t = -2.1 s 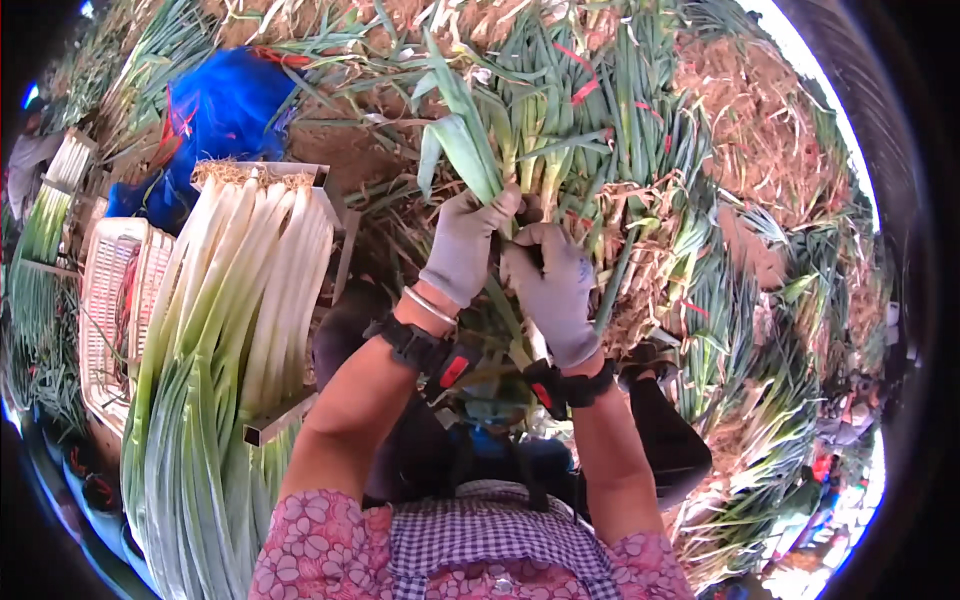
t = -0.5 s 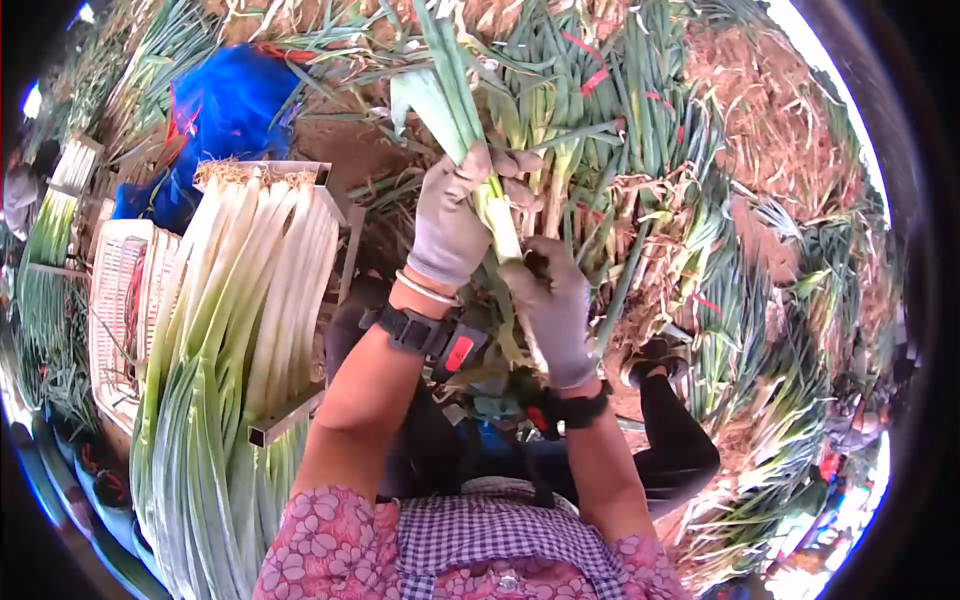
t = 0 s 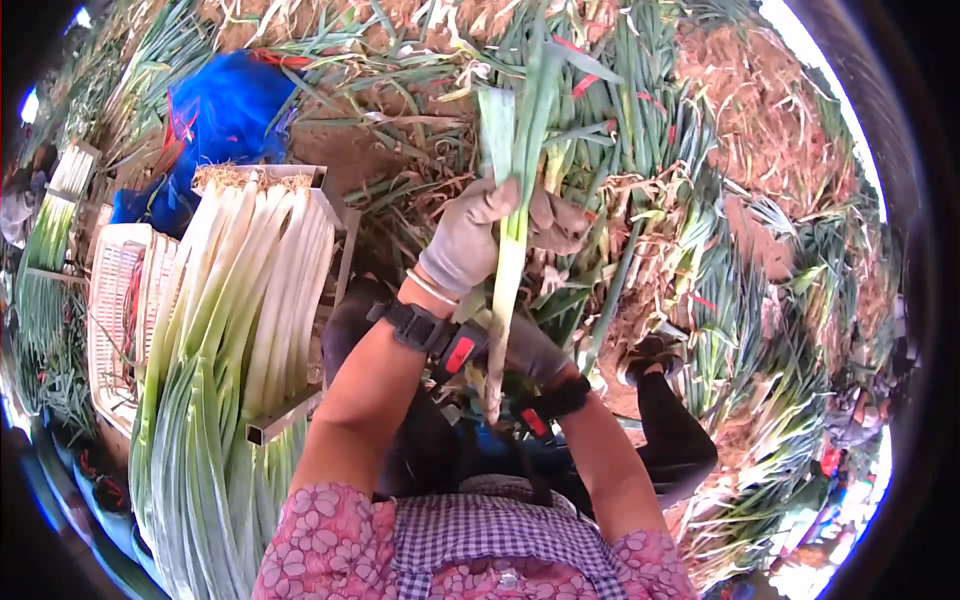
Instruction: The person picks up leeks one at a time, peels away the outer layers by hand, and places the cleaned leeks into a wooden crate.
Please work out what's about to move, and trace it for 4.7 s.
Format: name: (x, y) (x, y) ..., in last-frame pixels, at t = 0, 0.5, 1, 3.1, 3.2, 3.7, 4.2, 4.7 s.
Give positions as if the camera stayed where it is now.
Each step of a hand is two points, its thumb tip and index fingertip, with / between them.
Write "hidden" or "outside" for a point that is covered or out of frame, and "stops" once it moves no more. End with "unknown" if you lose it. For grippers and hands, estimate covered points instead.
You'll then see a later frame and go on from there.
leek with short leaves: (513, 237) (440, 179) (426, 177) (457, 193) (460, 195) (417, 186) (411, 181) (433, 186)
left hand: (496, 173)/(532, 209) (408, 128)/(439, 135) (417, 143)/(433, 150) (472, 169)/(468, 205) (471, 167)/(471, 202) (382, 124)/(405, 136) (368, 132)/(390, 148) (398, 132)/(422, 148)
right hand: (473, 355)/(463, 343) (512, 275)/(529, 242) (627, 269)/(621, 263) (533, 255)/(520, 247) (535, 256)/(524, 249) (577, 330)/(585, 303) (590, 281)/(588, 273) (584, 292)/(586, 299)

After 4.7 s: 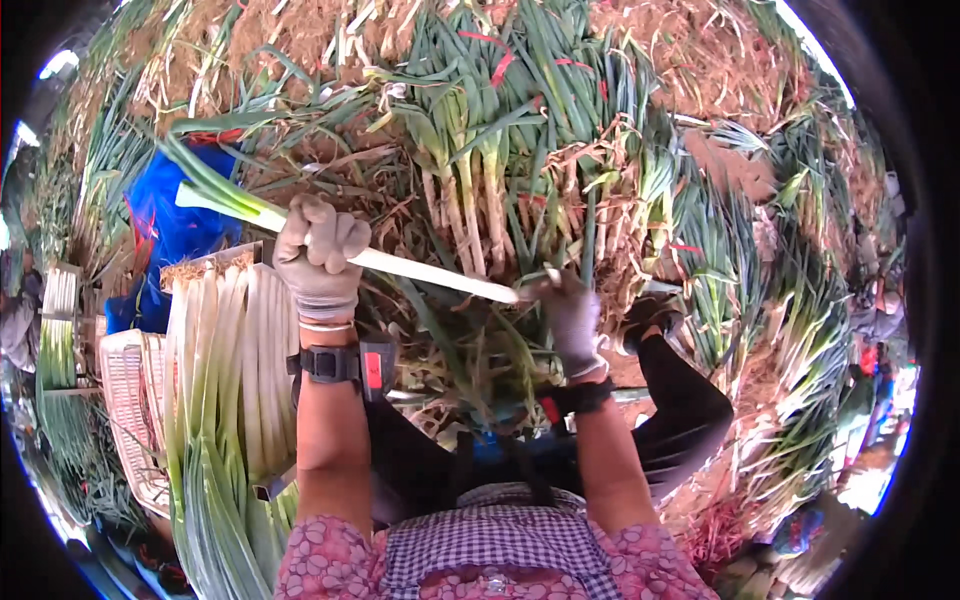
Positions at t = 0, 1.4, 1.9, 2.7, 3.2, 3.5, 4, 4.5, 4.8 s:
leek with short leaves: (327, 244) (384, 236) (387, 243) (423, 244) (377, 237) (383, 243) (392, 234) (410, 240) (352, 227)
leek with long leaves: hidden (487, 179) (467, 227) (476, 252) (429, 243) (461, 240) (473, 229) (444, 225) (390, 213)
left hand: (284, 206)/(302, 215) (377, 212)/(392, 222) (413, 226)/(422, 227) (443, 228)/(444, 228) (403, 219)/(406, 218) (412, 214)/(420, 219) (426, 212)/(431, 204) (434, 217)/(443, 209) (379, 201)/(388, 198)
right hand: (536, 284)/(542, 289) (549, 175)/(548, 175) (470, 310)/(464, 319) (503, 306)/(514, 273) (492, 347)/(502, 325) (459, 294)/(465, 266) (478, 284)/(474, 265) (460, 251)/(460, 237) (501, 377)/(495, 350)

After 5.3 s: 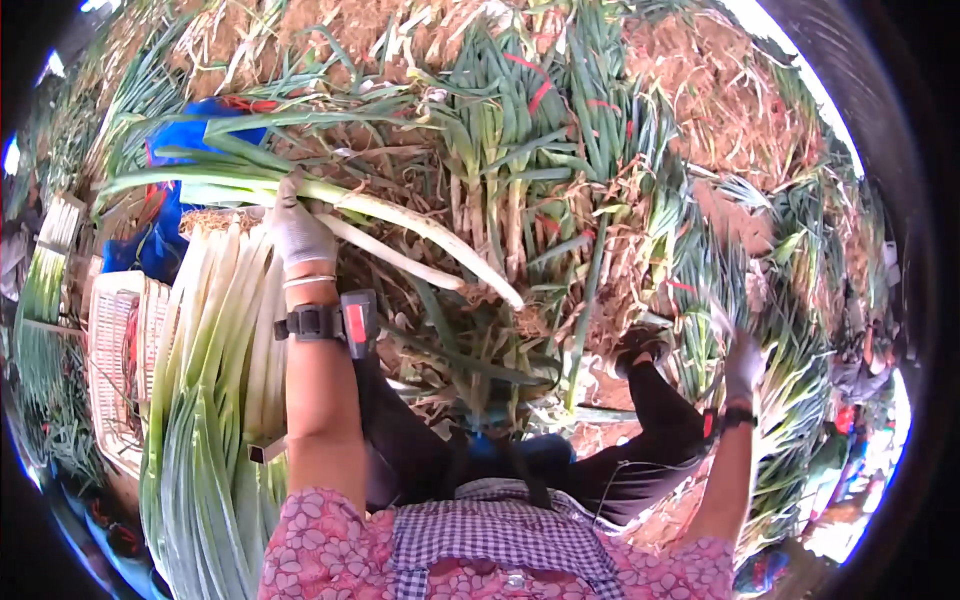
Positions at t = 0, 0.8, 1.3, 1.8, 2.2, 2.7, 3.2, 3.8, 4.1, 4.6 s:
leek with short leaves: (297, 210) (420, 217) (390, 219) (437, 220) (429, 225) (449, 229) (408, 212) (433, 238) (437, 236) (424, 243)
leek with long leaves: (322, 190) (468, 230) (432, 222) (480, 234) (478, 238) (493, 234) (441, 197) (460, 224) stops
left hand: (303, 171)/(310, 161) (451, 194)/(458, 193) (411, 173)/(421, 181) (466, 194)/(467, 175) (458, 201)/(470, 183) (481, 207)/(487, 211) (409, 168)/(433, 166) (454, 194)/(459, 186) (461, 201)/(468, 187) (456, 212)/(470, 200)
right hand: (735, 337)/(736, 335) (482, 238)/(479, 228) (547, 323)/(551, 305) (488, 255)/(488, 231) (480, 303)/(475, 301) (509, 257)/(501, 258) (554, 352)/(559, 348) (498, 274)/(506, 268) (495, 267)/(494, 271) (474, 273)/(465, 276)

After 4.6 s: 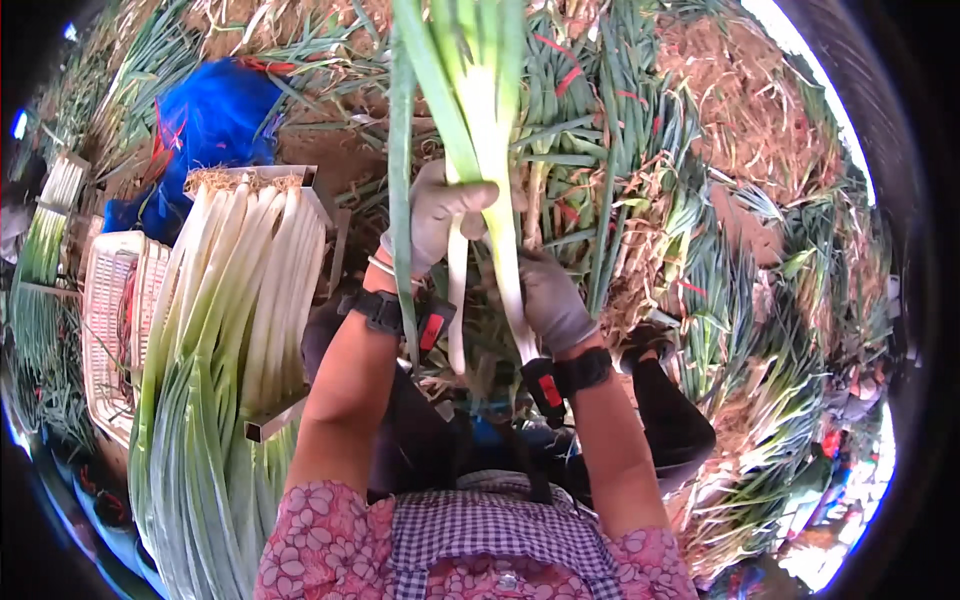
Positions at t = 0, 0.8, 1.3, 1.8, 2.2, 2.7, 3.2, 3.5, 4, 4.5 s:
leek with short leaves: (458, 217) (431, 205) (426, 202) (438, 217) (411, 202) (444, 199) (473, 187) (485, 206) (470, 197) (481, 204)
leek with long leaves: (497, 202) (467, 187) (450, 178) (461, 208) (426, 187) (469, 191) (524, 192) (520, 220) (505, 195) (516, 202)
left hand: (499, 188)/(510, 177) (461, 161)/(470, 160) (443, 146)/(451, 152) (460, 186)/(458, 186) (427, 168)/(424, 175) (472, 169)/(480, 175) (514, 176)/(520, 172) (530, 195)/(529, 194) (508, 183)/(507, 191) (522, 205)/(522, 203)
right hand: (502, 255)/(491, 257) (550, 355)/(554, 349) (531, 290)/(512, 286) (577, 381)/(560, 387) (676, 393)/(669, 386) (515, 341)/(520, 314) (519, 243)/(516, 222) (524, 219)/(531, 204) (559, 300)/(571, 290) (502, 294)/(492, 292)

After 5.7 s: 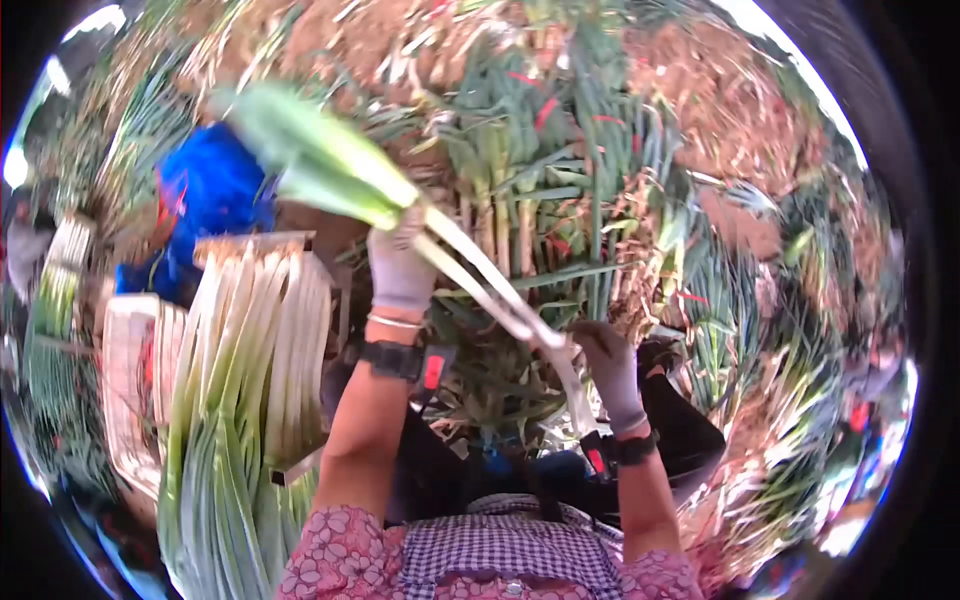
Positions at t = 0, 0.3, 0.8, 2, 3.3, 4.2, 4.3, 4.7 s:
leek with short leaves: (413, 237) (542, 267) (671, 352) (138, 446) hidden hidden hidden hidden
leek with long leaves: (427, 214) (565, 247) (696, 319) (137, 417) hidden hidden hidden hidden
thick leafy leek: hidden hidden hidden hidden (539, 185) (547, 177) (541, 171) (556, 147)
left hand: (435, 207)/(444, 201) (531, 234)/(539, 222) (665, 317)/(671, 287) (129, 474)/(121, 467) (472, 249)/(456, 232) (495, 280)/(486, 256) (488, 282)/(478, 258) (492, 264)/(483, 247)
right hand: (567, 350)/(561, 335) (687, 280)/(665, 243) (754, 304)/(719, 277) (313, 211)/(291, 219) (497, 332)/(497, 306) (533, 283)/(536, 272) (532, 281)/(532, 275) (543, 319)/(534, 330)

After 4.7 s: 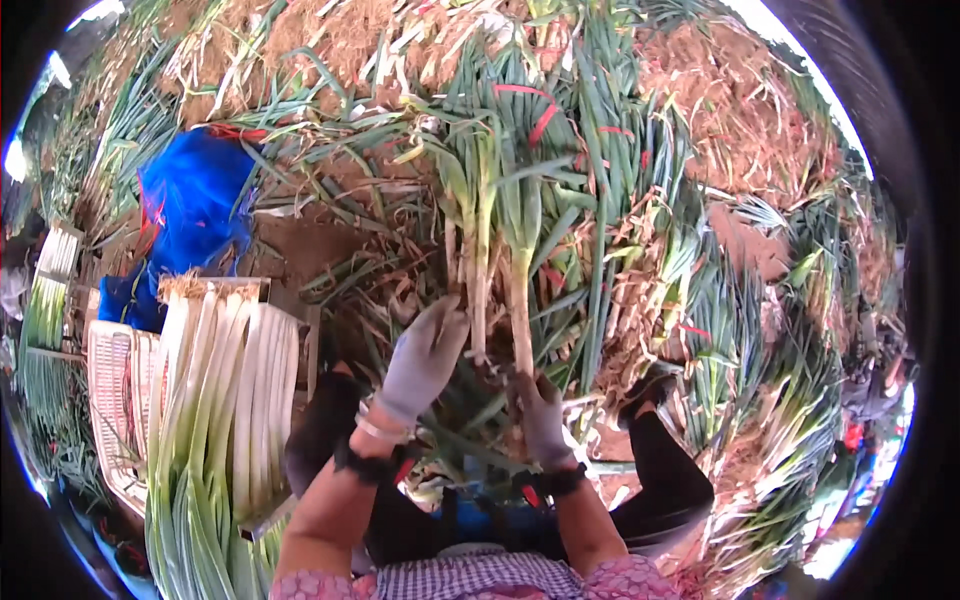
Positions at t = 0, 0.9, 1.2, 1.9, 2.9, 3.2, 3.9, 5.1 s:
thick leafy leek: (521, 262) (330, 325) (320, 422) (333, 422) (339, 401) (333, 418) (325, 405) (359, 358)
left hand: (460, 324)/(451, 299) (341, 246)/(369, 233) (380, 274)/(413, 257) (420, 276)/(418, 259) (365, 292)/(419, 273) (373, 298)/(429, 284) (365, 286)/(398, 269) (334, 277)/(395, 270)
right hand: (521, 374)/(511, 384) (487, 423)/(497, 414) (485, 401)/(505, 358) (439, 374)/(448, 357) (453, 347)/(448, 339) (461, 368)/(461, 354) (469, 365)/(479, 341) (461, 369)/(474, 360)

